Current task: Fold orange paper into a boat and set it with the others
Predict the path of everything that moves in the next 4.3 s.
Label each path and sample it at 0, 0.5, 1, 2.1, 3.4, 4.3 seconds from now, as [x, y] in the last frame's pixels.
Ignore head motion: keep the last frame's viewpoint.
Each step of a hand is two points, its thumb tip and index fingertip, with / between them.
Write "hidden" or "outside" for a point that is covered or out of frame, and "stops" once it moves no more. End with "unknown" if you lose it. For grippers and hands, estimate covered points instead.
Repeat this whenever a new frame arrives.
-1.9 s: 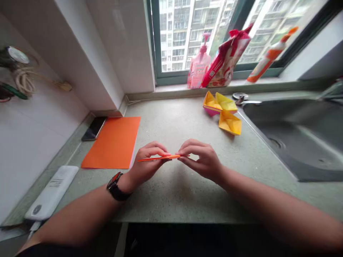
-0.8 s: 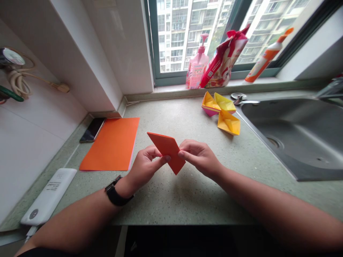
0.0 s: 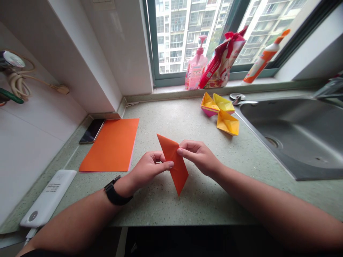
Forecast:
orange paper boat: [175, 161] [177, 165] [170, 152] [158, 144] [168, 152] [169, 145]
left hand: [176, 165]/[165, 168] [178, 167]/[167, 171] [171, 155]/[164, 160] [159, 147]/[158, 142] [164, 154]/[167, 157] [153, 144]/[151, 146]
right hand: [176, 150]/[181, 157] [177, 148]/[182, 155] [173, 153]/[175, 156] [183, 147]/[181, 151] [176, 156]/[177, 161] [185, 145]/[186, 151]

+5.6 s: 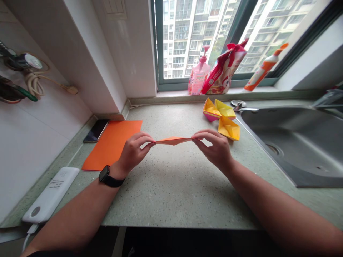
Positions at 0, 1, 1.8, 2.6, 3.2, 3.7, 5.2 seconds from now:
orange paper boat: [173, 141] [171, 150] [173, 152] [174, 151] [168, 153] [172, 151] [194, 126]
left hand: [155, 142]/[154, 144] [164, 157]/[166, 158] [165, 159]/[170, 160] [165, 157]/[172, 156] [160, 153]/[164, 153] [161, 152]/[166, 151] [188, 131]/[184, 139]
right hand: [193, 139]/[192, 141] [178, 169]/[176, 163] [186, 158]/[175, 159] [184, 156]/[175, 158] [181, 159]/[172, 157] [183, 155]/[178, 156] [206, 122]/[203, 123]

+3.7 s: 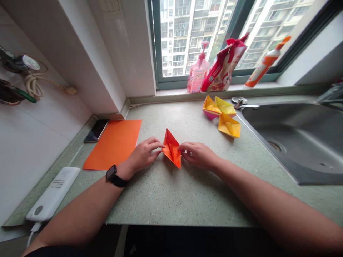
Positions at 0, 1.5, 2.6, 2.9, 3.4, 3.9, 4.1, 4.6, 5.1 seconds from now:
orange paper boat: [172, 149] [193, 124] [222, 131] [221, 134] [218, 133] [218, 133] [218, 132] [219, 134] [213, 130]
left hand: [161, 151]/[165, 150] [187, 129]/[183, 137] [220, 136]/[214, 141] [216, 138]/[211, 142] unknown
right hand: [183, 154]/[178, 154] [205, 120]/[203, 121] [229, 137]/[231, 136] [226, 139]/[228, 138] [226, 139]/[226, 137] [227, 140]/[225, 137] [225, 141]/[224, 137] [226, 140]/[225, 137] [226, 131]/[224, 124]

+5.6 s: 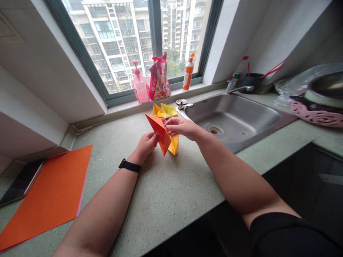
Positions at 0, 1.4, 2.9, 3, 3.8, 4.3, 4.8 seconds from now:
orange paper boat: [161, 133] [166, 136] [165, 128] [165, 129] [167, 133] [169, 133] [171, 133]
left hand: [162, 132]/[162, 139] [165, 134]/[164, 138] [165, 136]/[168, 133] [165, 136]/[168, 134] [168, 139]/[169, 139] [170, 139]/[171, 137] [172, 140]/[173, 140]
right hand: [163, 130]/[165, 128] [167, 135]/[166, 133] [168, 133]/[168, 127] [169, 133]/[168, 127] [174, 136]/[172, 133] [176, 136]/[175, 133] [177, 138]/[176, 135]

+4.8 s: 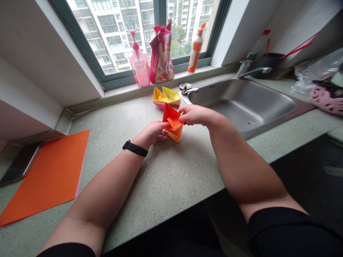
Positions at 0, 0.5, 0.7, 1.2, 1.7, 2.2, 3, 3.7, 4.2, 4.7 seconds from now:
orange paper boat: [173, 119] [172, 121] [170, 122] [175, 126] [184, 117] [180, 103] [150, 125] [153, 128] [149, 130] [149, 132]
golden yellow paper boat: [175, 134] [175, 134] [175, 134] [175, 134] [172, 131] [159, 115] [126, 138] [120, 142] [125, 144] [125, 147]
left hand: [173, 127]/[174, 127] [172, 130]/[172, 129] [172, 129]/[172, 129] [170, 119]/[170, 124] [173, 128]/[169, 130] [159, 116]/[162, 115] [135, 131]/[143, 129] [131, 129]/[140, 128] [132, 127]/[138, 128] [130, 128]/[138, 131]
right hand: [179, 125]/[177, 121] [178, 123]/[175, 119] [172, 113]/[174, 110] [173, 122]/[173, 123] [183, 114]/[181, 116] [175, 103]/[176, 100] [148, 121]/[151, 118] [147, 123]/[152, 123] [145, 125]/[149, 124] [144, 127]/[149, 127]

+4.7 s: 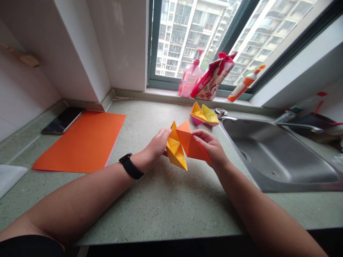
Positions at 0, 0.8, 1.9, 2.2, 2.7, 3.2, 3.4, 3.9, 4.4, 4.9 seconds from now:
orange paper boat: [192, 143] [191, 145] [184, 148] [186, 144] [183, 145] [179, 148] [181, 148] [195, 133] [211, 132] [213, 131]
golden yellow paper boat: [176, 148] [176, 150] [179, 158] [181, 154] [179, 148] [180, 132] [183, 133] [188, 125] [213, 141] [211, 140]
left hand: [171, 130]/[175, 135] [172, 131]/[174, 136] [176, 132]/[178, 128] [180, 133]/[185, 134] [186, 138]/[187, 133] [181, 136]/[185, 135] [180, 140]/[180, 141] [181, 135]/[178, 136] [180, 140]/[180, 142] [181, 140]/[179, 143]
right hand: [192, 136]/[190, 137] [191, 137]/[189, 138] [187, 145]/[183, 145] [188, 141]/[186, 136] [183, 145]/[182, 142] [184, 143]/[185, 140] [190, 142]/[186, 141] [200, 133]/[198, 133] [213, 133]/[216, 137] [212, 141]/[216, 139]

